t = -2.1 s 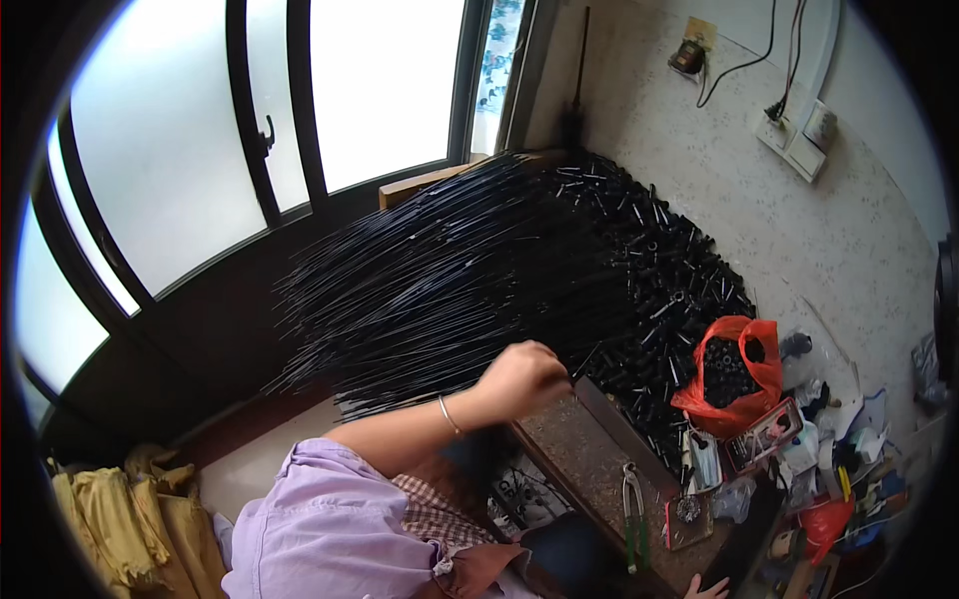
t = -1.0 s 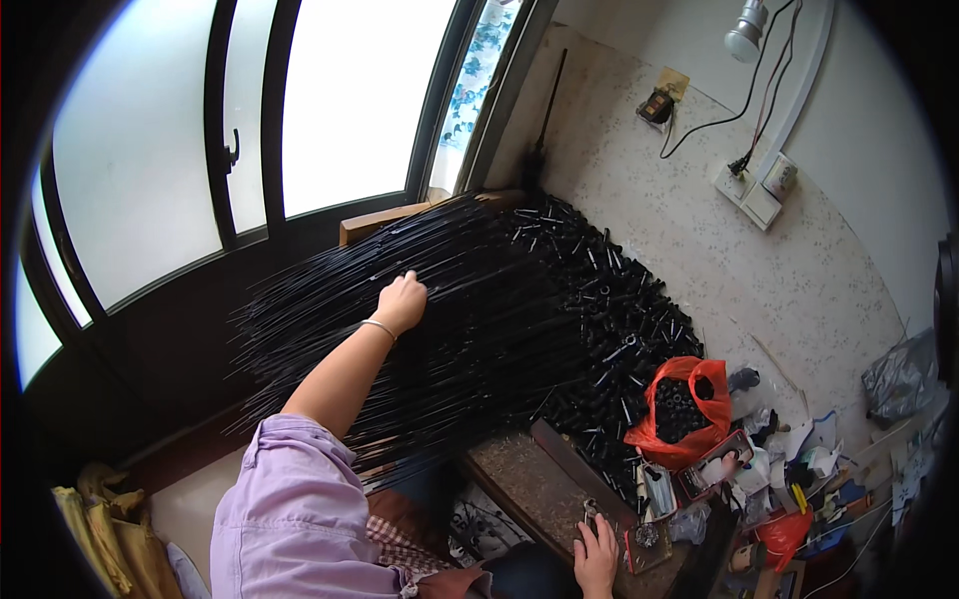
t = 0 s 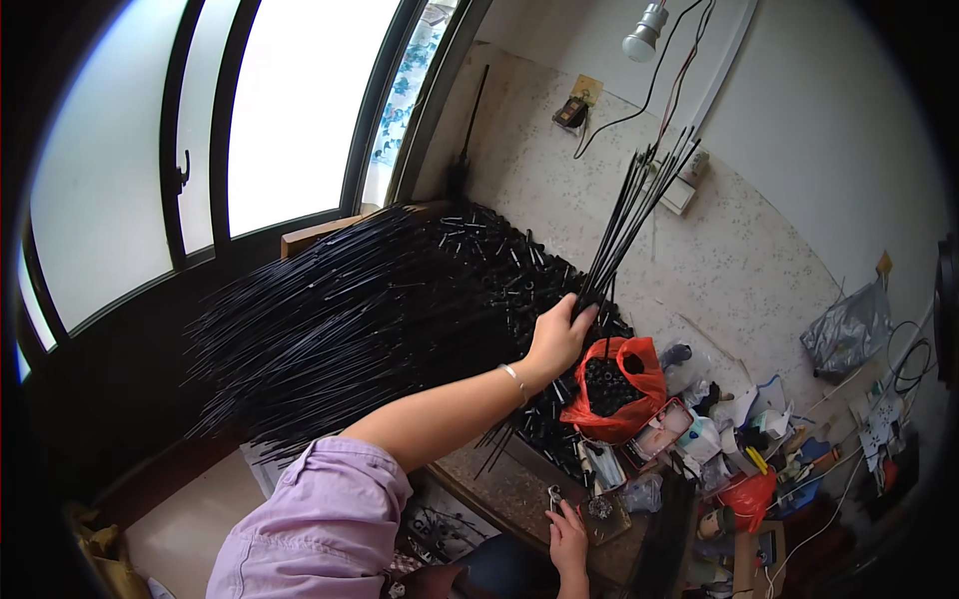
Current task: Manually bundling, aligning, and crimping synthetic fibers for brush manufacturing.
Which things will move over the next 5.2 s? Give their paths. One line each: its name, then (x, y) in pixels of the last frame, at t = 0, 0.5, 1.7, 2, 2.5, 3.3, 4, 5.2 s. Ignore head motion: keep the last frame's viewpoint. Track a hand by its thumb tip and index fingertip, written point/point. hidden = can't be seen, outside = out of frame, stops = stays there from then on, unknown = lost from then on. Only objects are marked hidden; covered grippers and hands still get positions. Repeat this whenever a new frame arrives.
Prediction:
bundle of thin black ribs: (572, 322) (596, 401) (677, 422) (667, 423) (622, 432) (613, 405) (595, 387) (586, 412)
left hand: (605, 322)/(594, 326) (622, 410)/(623, 403) (553, 265)/(558, 262) (428, 301)/(427, 287) (626, 446)/(627, 450) (637, 410)/(639, 411) (610, 405)/(605, 411) (391, 306)/(388, 306)
right hand: (563, 540)/(560, 526) (528, 493)/(574, 474) (666, 463)/(656, 453) (658, 467)/(645, 458) (604, 480)/(589, 489) (653, 454)/(660, 445) (617, 453)/(604, 459) (580, 460)/(565, 456)

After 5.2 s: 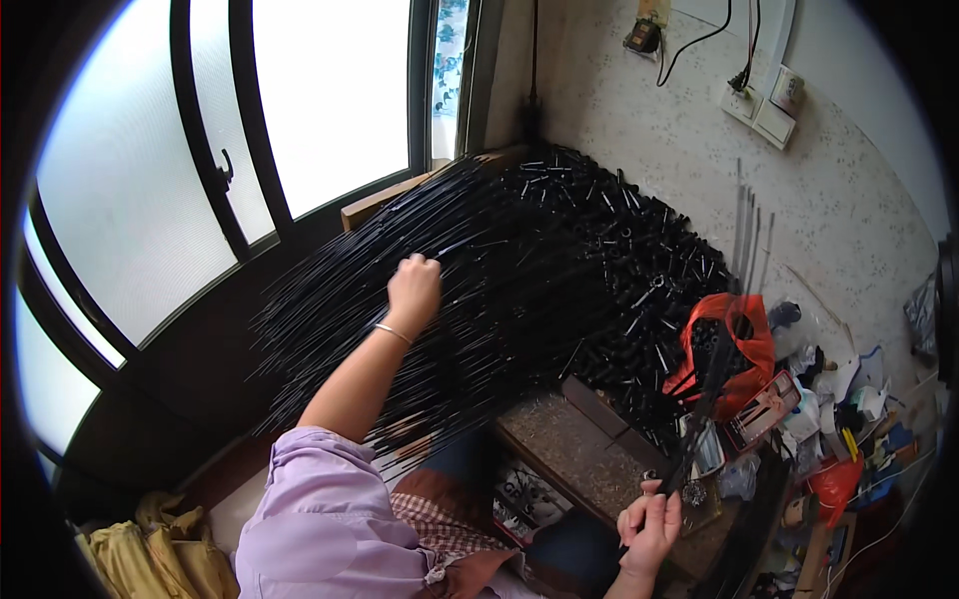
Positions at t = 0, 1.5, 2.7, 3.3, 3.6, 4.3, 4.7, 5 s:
bundle of thin black ribs: (689, 446) (636, 492) (618, 434) (647, 431) (656, 437) (700, 404) (684, 416) (670, 440)
thin metal wire: hidden hidden hidden hidden hidden hidden (725, 414) (701, 468)
left hand: (451, 299)/(447, 298) (613, 543)/(618, 536) (599, 489)/(623, 488) (619, 498)/(645, 487) (633, 509)/(644, 498) (705, 471)/(714, 467) (707, 451)/(711, 447) (695, 477)/(703, 468)
right hand: (673, 509)/(656, 501) (697, 448)/(652, 447) (682, 423)/(674, 425) (646, 475)/(643, 462) (671, 496)/(671, 474) (725, 437)/(728, 437) (732, 442)/(733, 436) (714, 490)/(718, 475)

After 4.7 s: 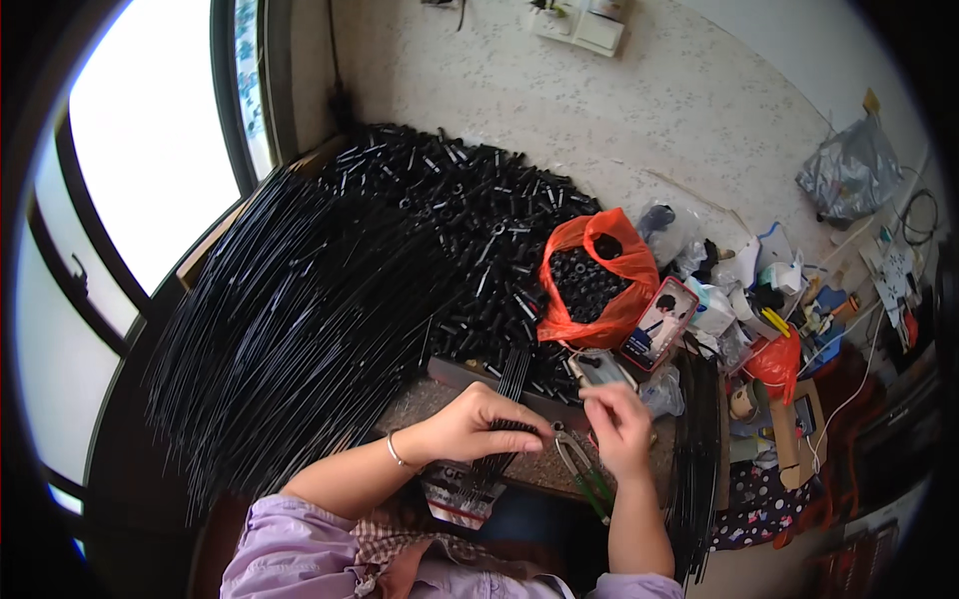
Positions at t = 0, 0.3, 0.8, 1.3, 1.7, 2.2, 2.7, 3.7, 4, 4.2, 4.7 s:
bundle of thin black ribs: (502, 421) (489, 458) (466, 508) (465, 487) (492, 441) (477, 444) (480, 424) hidden hidden hidden (474, 424)
thin metal wire: (577, 389) (544, 482) (518, 529) (507, 497) (500, 472) (589, 369) hidden hidden hidden hidden hidden
left hand: (547, 459)/(557, 448) (538, 496)/(549, 481) (520, 551)/(532, 531) (518, 548)/(531, 529) (509, 501)/(520, 448) (459, 513)/(498, 472) (472, 500)/(495, 448) unknown
right hand: (598, 421)/(596, 414) (577, 502)/(570, 489) (551, 549)/(540, 540) (517, 539)/(502, 528) (541, 501)/(526, 489) (600, 389)/(599, 387) (606, 369)/(608, 369) (535, 385)/(535, 380) (537, 384)/(534, 379) (532, 381)/(528, 377) (527, 383)/(524, 382)

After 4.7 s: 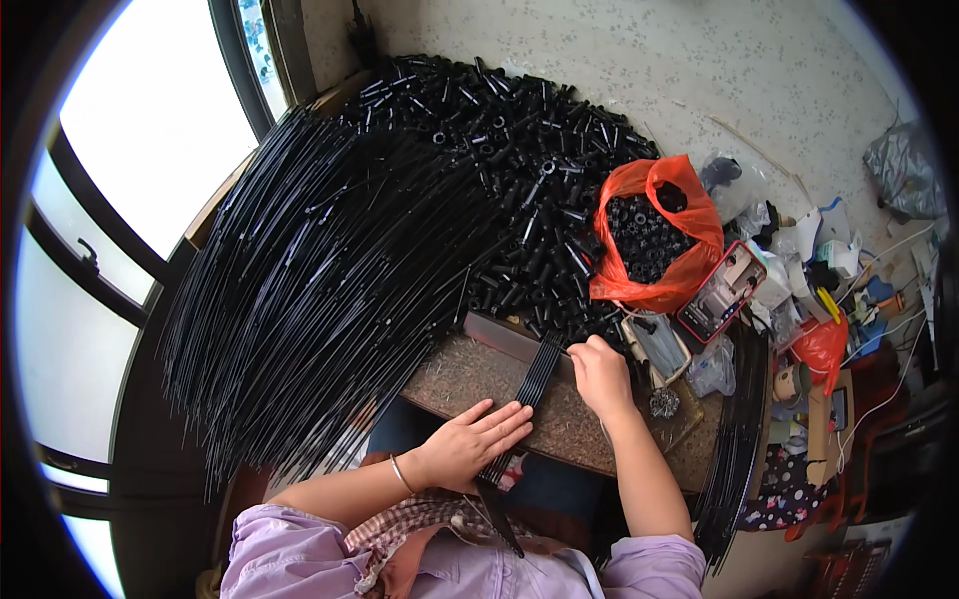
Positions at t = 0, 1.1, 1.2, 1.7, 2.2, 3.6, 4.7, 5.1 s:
bundle of thin black ribs: (518, 415) (506, 419) (505, 420) (504, 436) hidden hidden (526, 591) outside
thin metal wire: (563, 350) (561, 355) (556, 364) (610, 340) hidden hidden hidden hidden
left hand: (491, 491)/(539, 439) (480, 495)/(525, 445) (480, 493)/(527, 446) (482, 517)/(524, 465) unknown
right hand: (587, 369)/(583, 368) (594, 383)/(585, 373) (594, 390)/(584, 379) (630, 372)/(638, 361) (635, 384)/(634, 379) (586, 386)/(589, 375) unknown

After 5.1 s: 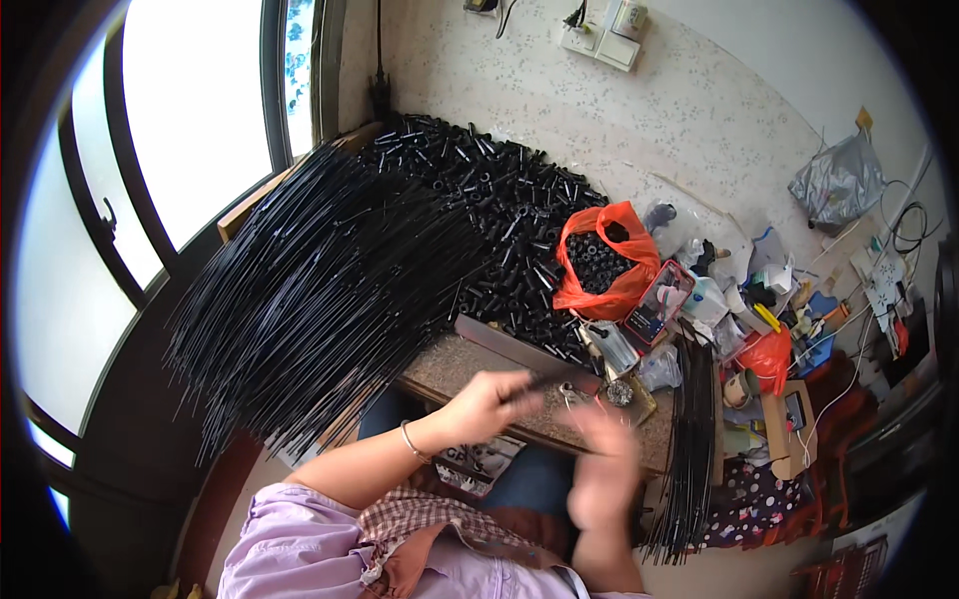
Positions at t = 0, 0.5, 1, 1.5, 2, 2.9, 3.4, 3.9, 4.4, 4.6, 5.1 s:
bundle of thin black ribs: (527, 391) (625, 373) (547, 379) (555, 383) (573, 373) (510, 445) (467, 466) (483, 446) (496, 432) stops
thin metal wire: hidden hidden hidden (562, 339) (585, 342) (532, 383) (504, 402) (522, 384) (529, 376) stops
long black plastic runner sleeve: hidden hidden hidden hidden hidden (483, 347) (476, 343) (477, 368) (481, 357) stops
short black plastic notched cap: hidden hidden hidden hidden hidden hidden (499, 337) (504, 378) (515, 368) stops
left hand: (546, 417)/(545, 413) (600, 424)/(628, 444) (598, 338)/(604, 346) (555, 267)/(549, 257) (629, 305)/(636, 297) (510, 370)/(507, 365) (505, 357)/(506, 353) (500, 394)/(509, 386) (511, 379)/(517, 373) stops
right hand: (603, 493)/(587, 456) (730, 350)/(706, 334) (558, 386)/(542, 384) (581, 355)/(571, 352) (600, 354)/(593, 354) (553, 400)/(547, 397) (505, 417)/(503, 413) (527, 399)/(530, 395) (529, 391)/(533, 389) stops

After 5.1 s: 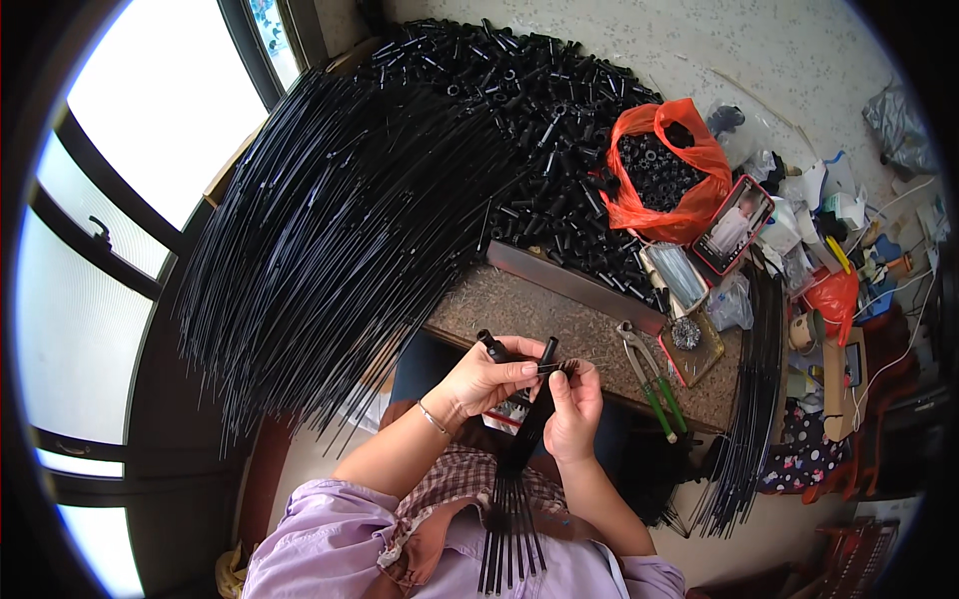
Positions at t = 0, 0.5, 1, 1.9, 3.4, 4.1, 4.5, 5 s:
bundle of thin black ribs: (518, 452) (517, 452) (520, 456) (546, 467) (538, 479) (492, 506) (501, 497) (573, 500)
long black plastic runner sleeve: (493, 346) (492, 349) (501, 360) (512, 355) hidden hidden hidden hidden
short black plastic notched cap: (547, 356) (544, 358) (543, 364) (559, 375) (577, 349) (551, 410) (562, 425) (608, 448)
left hand: (541, 380)/(551, 364) (542, 384)/(548, 362) (550, 390)/(551, 371) (555, 406)/(559, 394) (585, 394)/(581, 378) (542, 482)/(552, 434) (532, 468)/(542, 453) (573, 507)/(577, 488)
right hand: (569, 389)/(575, 381) (566, 392)/(571, 380) (564, 390)/(565, 385) (580, 408)/(557, 400) (583, 419)/(574, 414) (547, 465)/(538, 443) (557, 474)/(536, 440) (589, 504)/(579, 476)

